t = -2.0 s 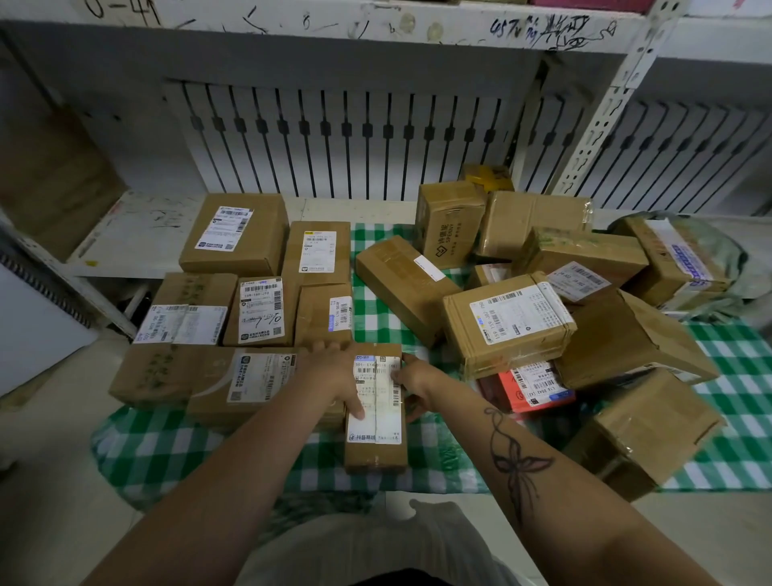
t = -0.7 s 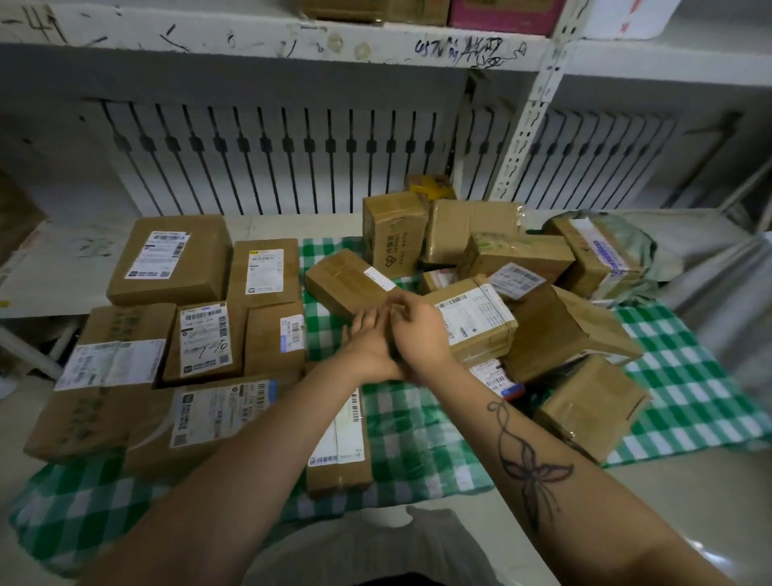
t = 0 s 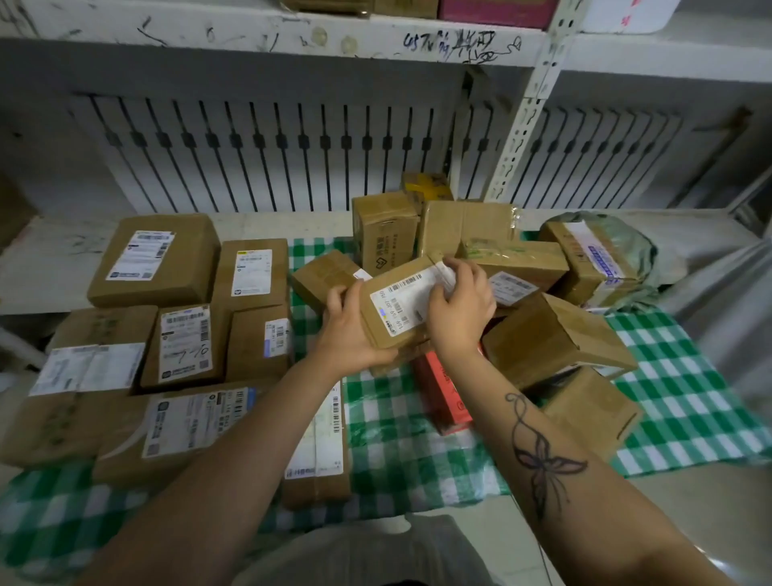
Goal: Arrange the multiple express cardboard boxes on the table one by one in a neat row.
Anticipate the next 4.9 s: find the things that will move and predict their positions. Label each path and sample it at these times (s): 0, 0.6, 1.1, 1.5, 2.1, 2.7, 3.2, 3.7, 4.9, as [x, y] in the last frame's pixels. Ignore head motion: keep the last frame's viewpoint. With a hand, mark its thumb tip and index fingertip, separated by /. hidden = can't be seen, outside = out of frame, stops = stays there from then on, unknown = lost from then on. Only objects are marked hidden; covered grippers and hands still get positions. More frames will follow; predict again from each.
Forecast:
thick cardboard box with large white label: [407, 307] [340, 278] [284, 284] [295, 281] [297, 291] [294, 298] [290, 288] [248, 278] [320, 320]
flat cardboard box with small barcode sticker: [326, 279] [342, 288] [351, 293] [348, 288] [341, 258] [344, 277] [336, 272] [321, 252] [310, 248]
left hand: [397, 351]/[362, 277] [343, 299]/[287, 291] [269, 293]/[262, 306] [275, 289]/[270, 306] [276, 297]/[271, 312] [275, 300]/[265, 320] [270, 293]/[264, 309] [227, 286]/[222, 301] [300, 322]/[299, 333]
right hand: [440, 286]/[446, 261] [366, 270]/[364, 274] [355, 315]/[386, 281] [349, 320]/[385, 284] [342, 275]/[372, 260] [358, 285]/[357, 308] [366, 304]/[342, 310] [322, 273]/[341, 284] [335, 310]/[341, 305]

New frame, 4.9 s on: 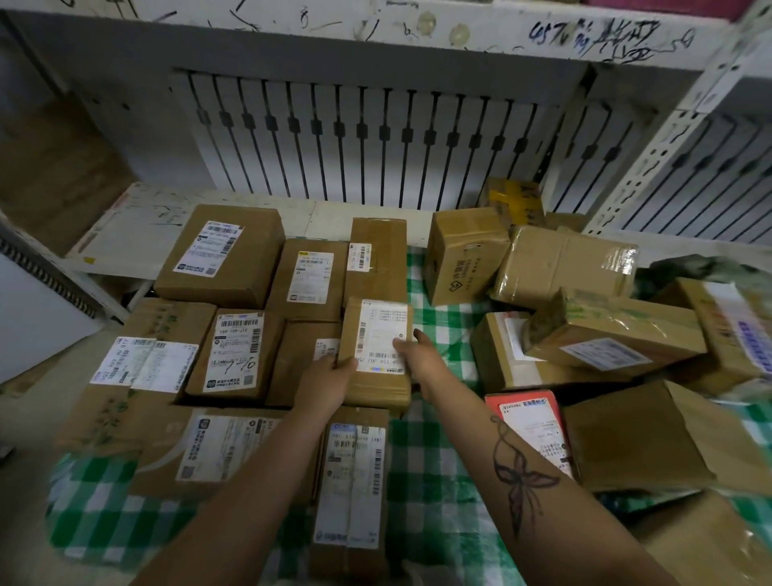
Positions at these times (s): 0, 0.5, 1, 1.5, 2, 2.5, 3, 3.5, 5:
small cardboard box with printed logo: [466, 254] [466, 254] [469, 248] [451, 250] [436, 258] [438, 253] [441, 258] stops
flat cardboard box with green tape and slanted label: [613, 335] [613, 335] [613, 335] [613, 335] [613, 335] [613, 335] [628, 334] [559, 304] [449, 326]
left hand: [355, 355]/[352, 362] [394, 307]/[380, 291] [459, 231]/[435, 228] [437, 258]/[426, 253] [415, 281]/[404, 279] [456, 272]/[454, 266] [565, 307]/[540, 261] [555, 316]/[522, 290] [440, 357]/[432, 368]
right hand: [395, 344]/[402, 335] [432, 297]/[445, 299] [487, 235]/[506, 231] [482, 235]/[477, 263] [453, 284]/[457, 283] [459, 289]/[452, 287] [571, 275]/[557, 267] [627, 286]/[643, 262] [481, 341]/[477, 332]

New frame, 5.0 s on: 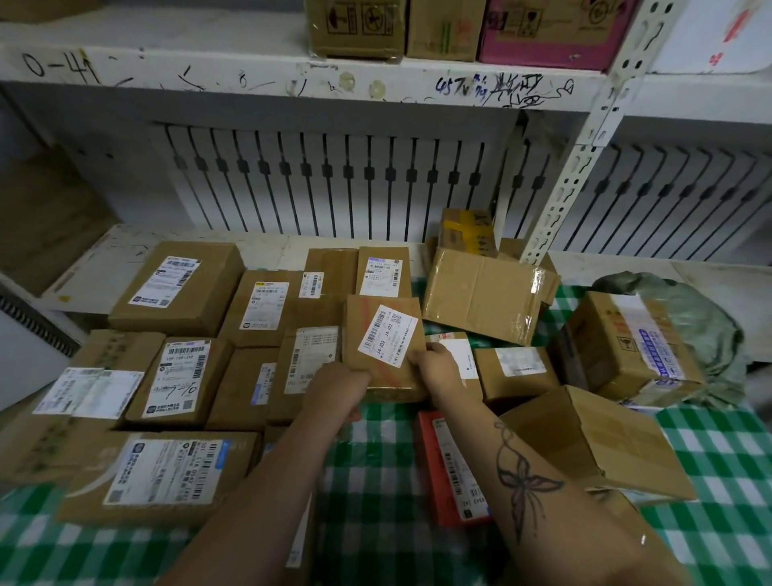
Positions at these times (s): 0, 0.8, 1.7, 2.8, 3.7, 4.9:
flat cardboard box with green tape and slanted label: [385, 346] [387, 365] stops
red box with white label: [454, 466] [454, 466] [464, 468] [388, 456] [381, 453] [381, 453]
large squarish cardboard box: [633, 532] [633, 532] [633, 532] [633, 532] [633, 532] [514, 531]
large oblong cardboard box with blue-marked label: [597, 445] [597, 445] [597, 445] [597, 445] [541, 464] [552, 492]
left hand: [369, 374]/[361, 384] [352, 385]/[338, 377] [434, 433]/[429, 440] [358, 431]/[370, 443] [507, 474]/[497, 439] [452, 553]/[440, 501]
right hand: [411, 358]/[412, 350] [416, 367]/[415, 369] [451, 389]/[454, 390] [407, 407]/[405, 423] [517, 406]/[504, 405] [605, 498]/[609, 505]

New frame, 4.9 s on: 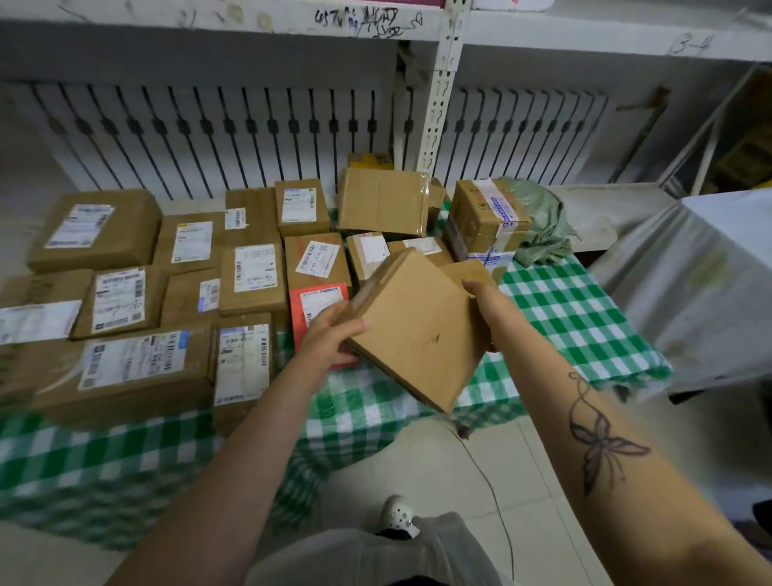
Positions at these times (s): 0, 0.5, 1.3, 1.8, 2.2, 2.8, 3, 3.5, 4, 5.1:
large squarish cardboard box: [417, 326] [371, 339] [350, 386] [343, 404] [331, 399] [340, 396] [334, 392] stops
large oblong cardboard box with blue-marked label: [470, 277] [470, 277] [470, 277] [470, 277] [470, 277] [470, 277] [470, 277] [457, 295] [447, 298] [426, 358]
left hand: [371, 322]/[361, 304] [283, 293]/[304, 321] [325, 390]/[314, 368] [308, 393]/[294, 383] [283, 385]/[277, 361] [337, 354]/[319, 326] [383, 339]/[353, 298] [450, 329]/[427, 261] [433, 297]/[412, 303] [397, 308]/[389, 299]
right hand: [463, 278]/[474, 297] [402, 289]/[410, 297] [386, 369]/[388, 366] [381, 375]/[383, 377] [372, 375]/[369, 373] [390, 355]/[398, 362] [414, 334]/[417, 346] [471, 314]/[467, 318] [463, 280]/[448, 291] [445, 301]/[450, 302]

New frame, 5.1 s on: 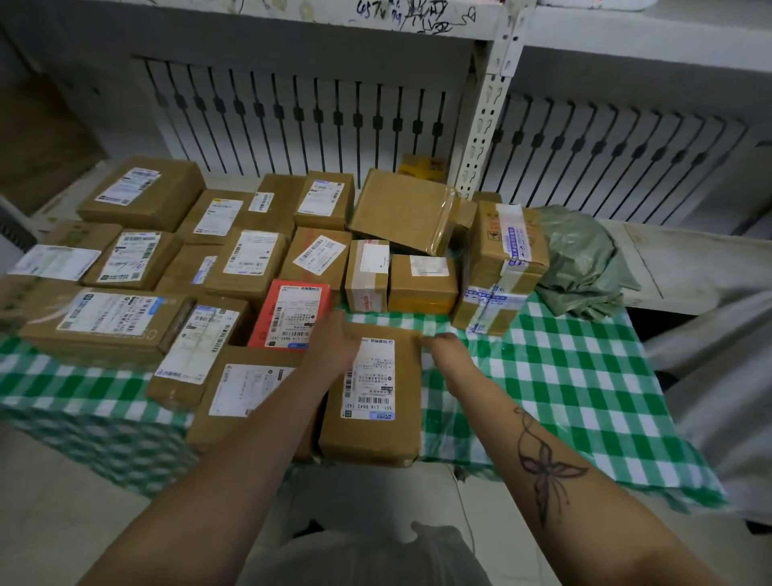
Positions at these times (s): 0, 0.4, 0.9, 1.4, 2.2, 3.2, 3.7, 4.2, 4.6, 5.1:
small cardboard box with pale tape and white labels: [368, 274] [368, 274] [367, 258] [366, 270] [363, 297] stops
small cardboard box with orange tape: [423, 282] [423, 282] [423, 282] [423, 282] [423, 282] [431, 271] [418, 245] [424, 277] [412, 273] [419, 291]
left hand: [358, 328]/[356, 317] [365, 292]/[358, 285] [381, 281]/[353, 257] [358, 259]/[346, 263] [354, 293]/[349, 286] [426, 286]/[414, 245] [395, 235]/[398, 248] [401, 243]/[403, 256] [410, 258]/[412, 266] [416, 282]/[409, 279]
right hand: [418, 334]/[431, 336] [402, 300]/[395, 291] [382, 274]/[374, 271] [383, 265]/[377, 273] [398, 288]/[396, 302] [429, 281]/[427, 300] [452, 243]/[440, 259] [422, 245]/[451, 274] [444, 263]/[437, 270] [436, 283]/[424, 294]

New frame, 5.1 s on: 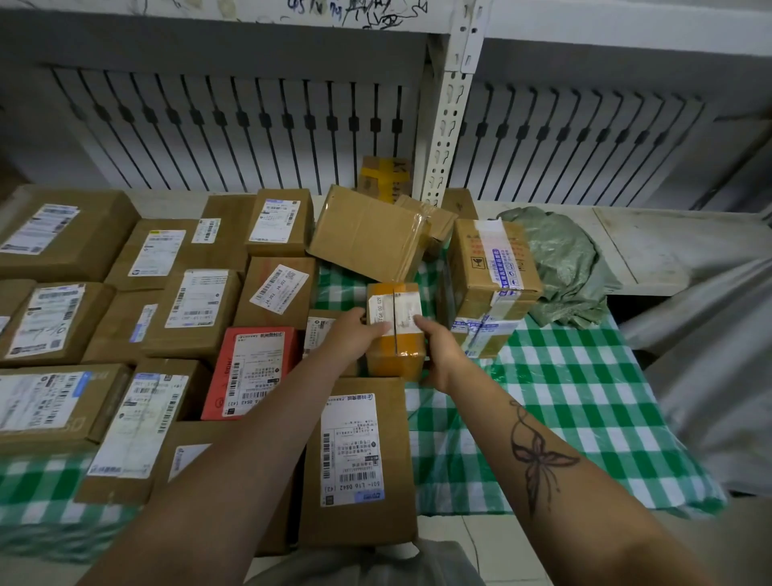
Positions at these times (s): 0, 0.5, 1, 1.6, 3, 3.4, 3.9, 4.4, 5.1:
small cardboard box with orange tape: [394, 329] [384, 339] [387, 348] stops
wide cardboard box with glossy clear tape: [368, 234] [368, 234] [363, 226] [364, 232] [363, 221] [349, 248] [353, 261] [353, 266] [360, 272]
small plain cardboard box: [432, 222] [432, 222] [432, 222] [432, 222] [432, 222] [432, 222] [432, 222] [415, 214] [421, 219]
left hand: [390, 321]/[382, 314] [365, 345]/[362, 327] [358, 261]/[355, 257] [363, 226]/[348, 252] [327, 207]/[330, 226] [336, 247]/[323, 249] [336, 258]/[320, 244] [369, 234]/[362, 210] [397, 209]/[397, 212]
right hand: [413, 318]/[401, 329] [396, 337]/[399, 338] [396, 251]/[432, 232] [397, 220]/[401, 231] [392, 225]/[391, 233] [373, 264]/[379, 247] [374, 273]/[382, 270] [396, 230]/[416, 232] [426, 230]/[432, 233]

